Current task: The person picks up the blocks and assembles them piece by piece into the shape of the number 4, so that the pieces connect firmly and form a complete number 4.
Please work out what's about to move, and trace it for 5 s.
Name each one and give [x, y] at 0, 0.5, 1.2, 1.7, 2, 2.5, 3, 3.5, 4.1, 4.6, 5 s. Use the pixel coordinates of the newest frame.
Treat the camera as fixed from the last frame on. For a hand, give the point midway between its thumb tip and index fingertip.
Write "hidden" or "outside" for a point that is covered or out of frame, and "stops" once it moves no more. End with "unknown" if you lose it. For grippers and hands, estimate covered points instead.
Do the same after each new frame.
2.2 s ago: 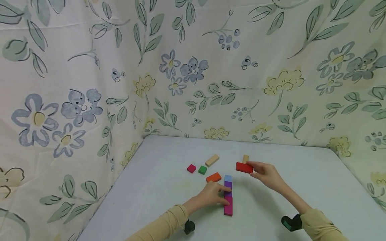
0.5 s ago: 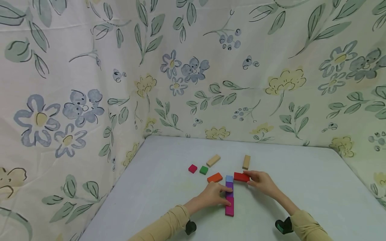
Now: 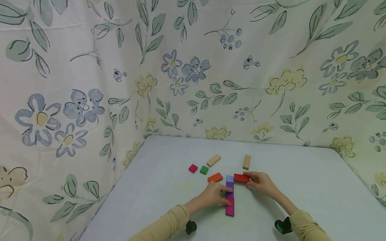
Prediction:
right hand: [245, 179] [245, 180] [245, 181] [245, 182] [245, 182] [245, 182] [244, 182] [244, 180] [247, 172] [251, 166] [255, 162]

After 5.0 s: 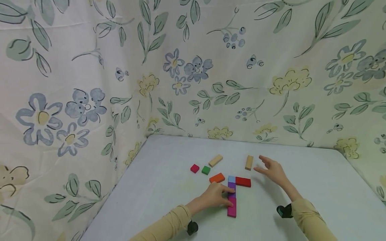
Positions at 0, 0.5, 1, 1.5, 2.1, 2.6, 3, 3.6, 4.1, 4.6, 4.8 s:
long natural wood block: [249, 163] [249, 163] [249, 163] [249, 163] [249, 163] [250, 164] [251, 162] [248, 159] [244, 156] [240, 155] [237, 153]
right hand: [257, 163] [255, 165] [253, 165] [252, 164] [252, 165] [253, 165] [253, 163] [252, 160] [247, 158] [242, 155] [240, 153]

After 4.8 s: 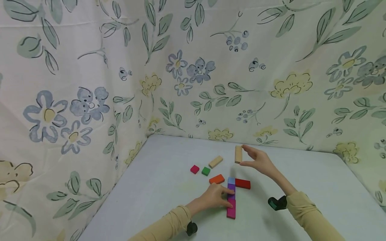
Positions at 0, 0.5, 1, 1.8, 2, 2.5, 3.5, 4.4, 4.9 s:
long natural wood block: [238, 155] [233, 156] [233, 160] [233, 165] [233, 165] [232, 168] stops
right hand: [241, 155] [235, 157] [235, 160] [235, 165] [235, 166] stops

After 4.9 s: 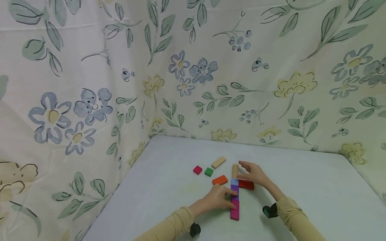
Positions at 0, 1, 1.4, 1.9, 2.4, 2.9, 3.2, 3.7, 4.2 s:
right hand: [238, 169] [242, 170] [240, 177] [238, 184] [237, 187] stops

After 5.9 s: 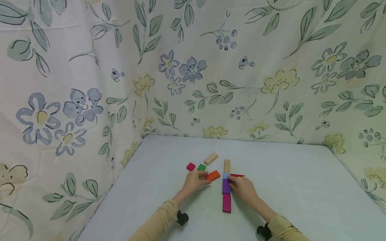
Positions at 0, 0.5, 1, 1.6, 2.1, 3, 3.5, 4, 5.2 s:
orange rectangular block: [213, 176] [213, 176] [213, 176] [211, 175] [213, 174] [216, 169] [216, 173] stops
left hand: [209, 179] [210, 179] [210, 179] [208, 177] [209, 174] [212, 169] [211, 173] [212, 175] [213, 176]

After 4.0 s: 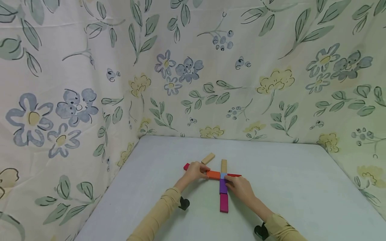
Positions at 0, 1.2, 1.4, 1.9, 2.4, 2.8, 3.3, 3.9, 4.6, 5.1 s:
left hand: [210, 175] [210, 177] [211, 177] [211, 172] [202, 166] [198, 165] [200, 169] stops

